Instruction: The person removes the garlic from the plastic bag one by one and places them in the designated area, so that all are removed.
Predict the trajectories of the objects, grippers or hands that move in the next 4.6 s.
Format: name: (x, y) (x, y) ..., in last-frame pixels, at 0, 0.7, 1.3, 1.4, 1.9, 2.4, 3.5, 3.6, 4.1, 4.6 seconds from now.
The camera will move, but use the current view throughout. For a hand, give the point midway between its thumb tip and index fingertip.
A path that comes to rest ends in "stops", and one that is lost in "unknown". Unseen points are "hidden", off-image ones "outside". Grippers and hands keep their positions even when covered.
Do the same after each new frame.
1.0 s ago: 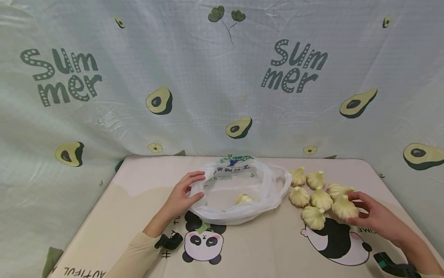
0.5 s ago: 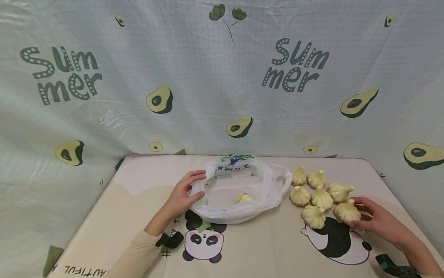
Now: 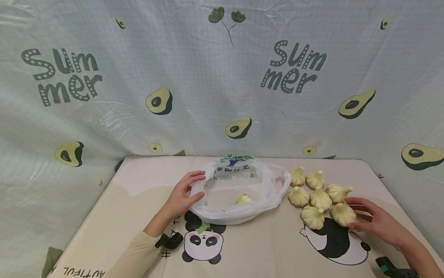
right hand: (343, 212) (341, 214) (344, 219) (344, 219) (347, 210) (332, 191) (248, 180) (244, 182) (235, 194) (237, 203)

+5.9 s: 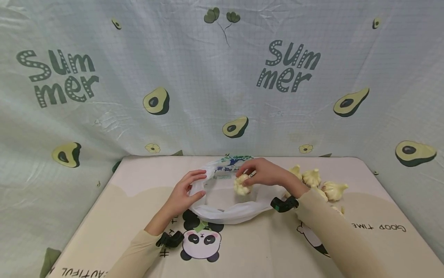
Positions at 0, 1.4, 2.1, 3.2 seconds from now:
pale garlic bulb: (242, 185) (285, 199) (285, 214) (285, 213)
right hand: (236, 181) (280, 198) (279, 215) (282, 208)

